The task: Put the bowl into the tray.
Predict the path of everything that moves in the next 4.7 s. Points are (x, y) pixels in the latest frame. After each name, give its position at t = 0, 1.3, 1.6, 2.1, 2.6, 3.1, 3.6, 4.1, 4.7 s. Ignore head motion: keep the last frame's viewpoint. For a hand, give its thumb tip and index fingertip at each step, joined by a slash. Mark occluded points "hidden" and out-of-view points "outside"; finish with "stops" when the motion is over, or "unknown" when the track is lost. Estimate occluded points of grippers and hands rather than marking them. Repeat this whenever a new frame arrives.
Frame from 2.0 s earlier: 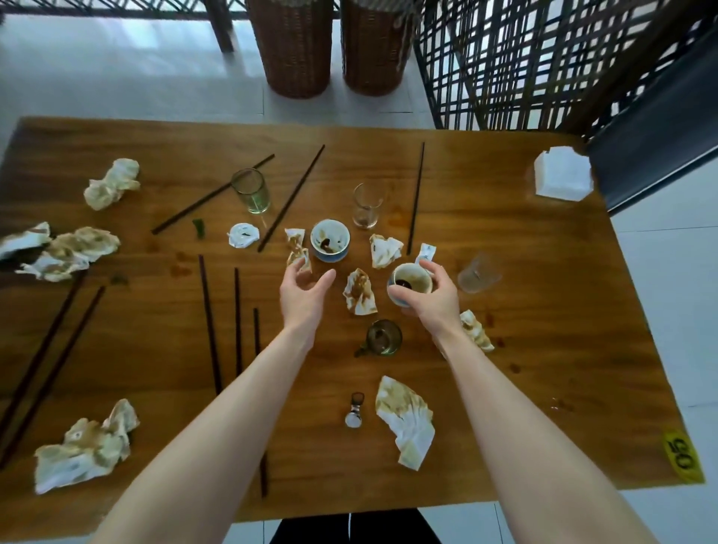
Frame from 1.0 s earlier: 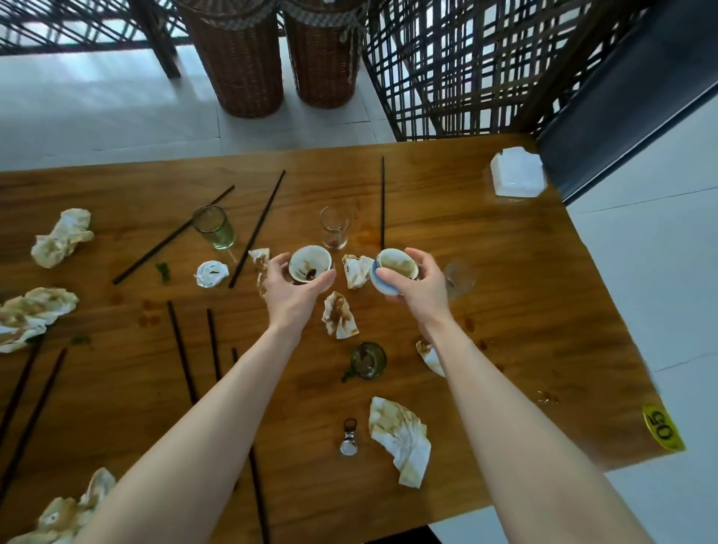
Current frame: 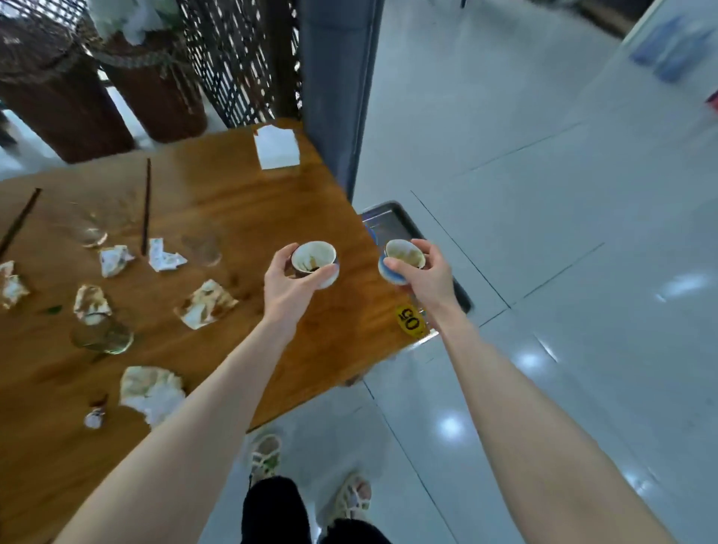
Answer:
small white and blue bowl with dark scraps: (314, 261) (442, 260) (422, 293) (398, 321) (395, 324) (396, 325) (392, 326) (405, 323) (405, 323)
small white and blue bowl with brown sauce: (402, 260) (482, 238) (451, 271) (424, 303) (420, 307) (421, 310) (412, 312) (423, 309) (423, 309)
left hand: (335, 264)/(301, 242) (456, 257)/(426, 258) (433, 289)/(407, 292) (410, 317)/(383, 321) (407, 320)/(378, 323) (398, 331)/(379, 330) (393, 334)/(376, 331) (419, 321)/(397, 322) (454, 263)/(422, 269)
right hand: (383, 259)/(406, 244) (470, 247)/(469, 234) (442, 280)/(440, 265) (416, 309)/(414, 294) (414, 318)/(410, 297) (424, 310)/(418, 301) (416, 312)/(410, 303) (429, 299)/(424, 290) (460, 237)/(450, 232)

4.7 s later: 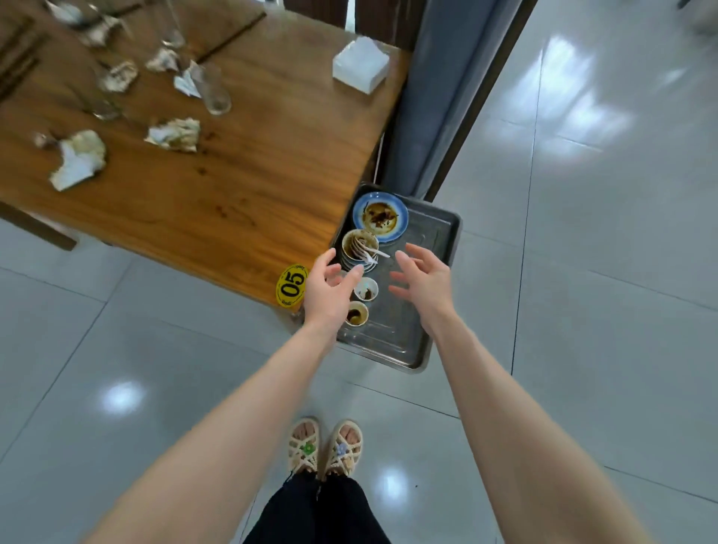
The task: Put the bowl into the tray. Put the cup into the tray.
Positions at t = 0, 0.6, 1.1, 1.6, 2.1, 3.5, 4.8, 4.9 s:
dark-tinted drinking glass: (99, 104) (99, 104) (99, 104) (99, 104) (99, 104) (82, 30) outside outside
left hand: (359, 266)/(334, 247) (197, 139)/(170, 126) outside outside outside (20, 1)/(32, 6) outside outside
right hand: (398, 251)/(403, 243) (272, 121)/(285, 115) (94, 36)/(125, 37) (48, 27)/(88, 37) (45, 35)/(90, 48) outside/(87, 14) outside outside

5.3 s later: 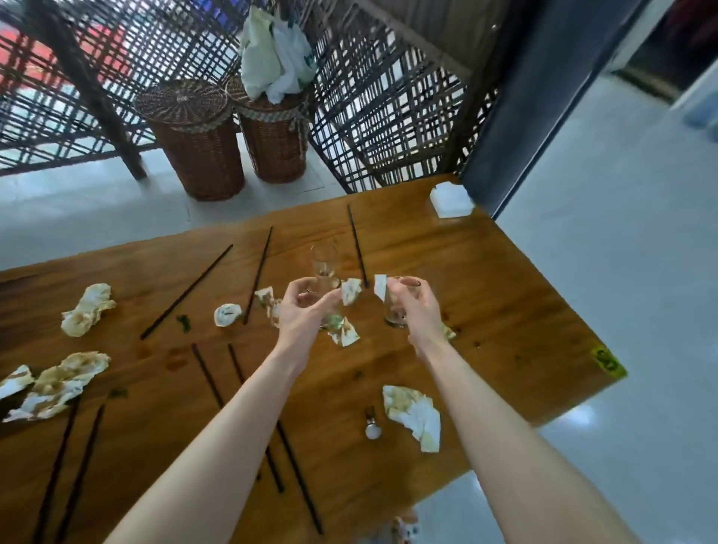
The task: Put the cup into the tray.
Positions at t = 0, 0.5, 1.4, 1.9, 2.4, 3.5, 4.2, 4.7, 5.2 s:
dark-tinted drinking glass: (398, 303) (605, 357) outside (644, 261) (566, 250) (504, 258) stops
green-tinted drinking glass: (322, 305) (531, 337) (698, 314) (622, 257) (553, 253) (499, 260) (501, 261) (501, 261) hidden
left hand: (341, 288)/(322, 279) (562, 319)/(534, 301) outside/(699, 290) (641, 246)/(616, 240) (566, 239)/(542, 242) (509, 261)/(493, 253) (527, 246)/(507, 243) (569, 226)/(545, 227) (578, 274)/(541, 273)
right hand: (388, 277)/(394, 278) (620, 326)/(617, 329) outside (664, 237)/(649, 243) (571, 234)/(575, 234) (512, 256)/(512, 247) (530, 240)/(529, 235) (566, 214)/(559, 213) (570, 246)/(559, 237)

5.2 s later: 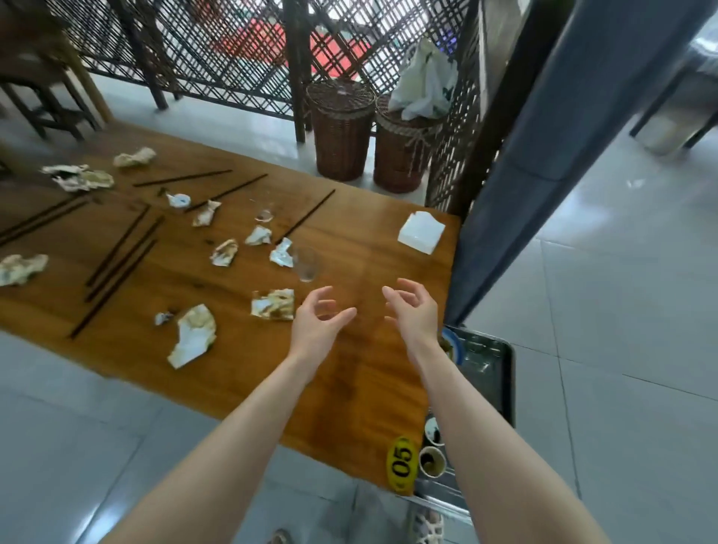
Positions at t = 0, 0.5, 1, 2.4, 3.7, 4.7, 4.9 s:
clear drinking glass: (263, 209) (263, 209) (263, 209) (261, 203) (467, 371) (488, 353) (481, 354)
ribbed clear glass: (306, 266) (306, 266) (306, 266) (303, 235) (545, 445) (526, 365) (511, 362)
left hand: (354, 303)/(333, 283) (245, 263)/(230, 247) (251, 237)/(243, 228) (265, 196)/(259, 187) (493, 371)/(482, 344) (507, 350)/(487, 338) (497, 349)/(480, 337)
right hand: (385, 281)/(396, 275) (291, 253)/(314, 248) (290, 245)/(321, 245) (290, 211)/(314, 218) (543, 420)/(574, 435) (522, 360)/(532, 355) (508, 360)/(517, 353)

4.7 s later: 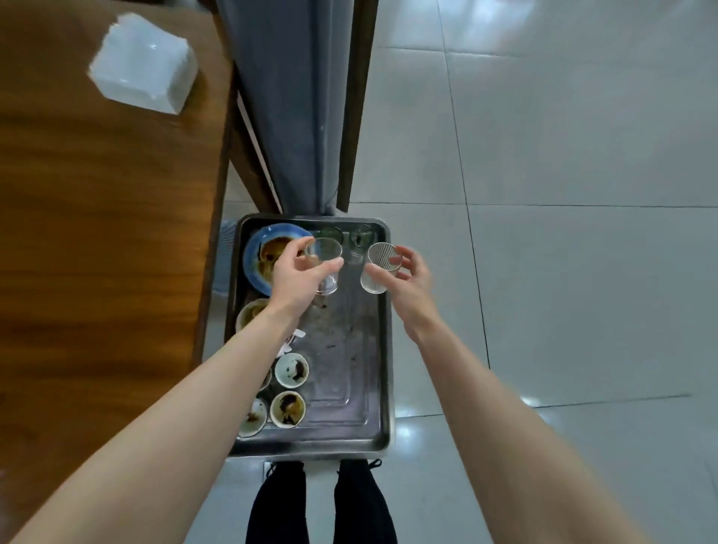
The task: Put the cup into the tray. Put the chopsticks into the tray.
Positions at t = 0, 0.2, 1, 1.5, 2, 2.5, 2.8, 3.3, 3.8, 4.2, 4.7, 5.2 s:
ribbed clear glass: (380, 267) (371, 260) (365, 262) (363, 266) (362, 262) (361, 263) hidden hidden hidden hidden hidden hidden
left hand: (342, 258)/(319, 241) (342, 252)/(320, 238) (346, 267)/(324, 248) (337, 265)/(320, 253) (329, 270)/(321, 252) (331, 261)/(314, 250) (290, 262)/(270, 248) outside outside outside outside outside
right hand: (367, 266)/(388, 249) (361, 262)/(378, 245) (356, 269)/(372, 249) (364, 265)/(376, 249) (369, 268)/(371, 255) (366, 256)/(374, 246) (330, 235)/(338, 220) (57, 254)/(87, 230) outside outside outside outside

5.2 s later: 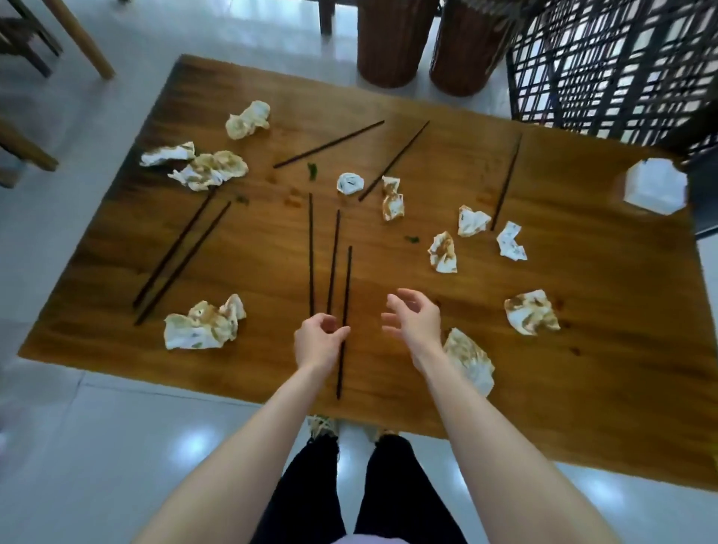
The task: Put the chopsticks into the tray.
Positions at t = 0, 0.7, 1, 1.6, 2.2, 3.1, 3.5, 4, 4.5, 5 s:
single black chopstick: (344, 322) (344, 308) (352, 294) (364, 288) (311, 267) (213, 241) (208, 237) (216, 252) (230, 246) (277, 230)
pair of black chopsticks: (322, 275) (322, 275) (320, 271) (325, 274) (307, 261) (214, 237) (210, 237) (217, 252) (232, 246) (280, 231)
pair of black chopsticks: (179, 256) (179, 256) (179, 256) (179, 256) (179, 256) (179, 256) (184, 253) (204, 257) (227, 243) (279, 231)
left hand: (348, 322)/(335, 317) (344, 309)/(341, 307) (320, 296)/(308, 291) (325, 291)/(313, 290) (295, 280)/(293, 281) (174, 268)/(179, 265) (159, 251)/(166, 255) (167, 271)/(158, 265) (186, 255)/(183, 257) (236, 240)/(236, 240)
right hand: (392, 293)/(396, 287) (343, 288)/(344, 285) (350, 276)/(349, 270) (358, 274)/(361, 269) (306, 250)/(307, 245) (195, 220)/(204, 220) (185, 221)/(192, 219) (192, 236)/(200, 233) (209, 232)/(211, 229) (259, 214)/(262, 212)

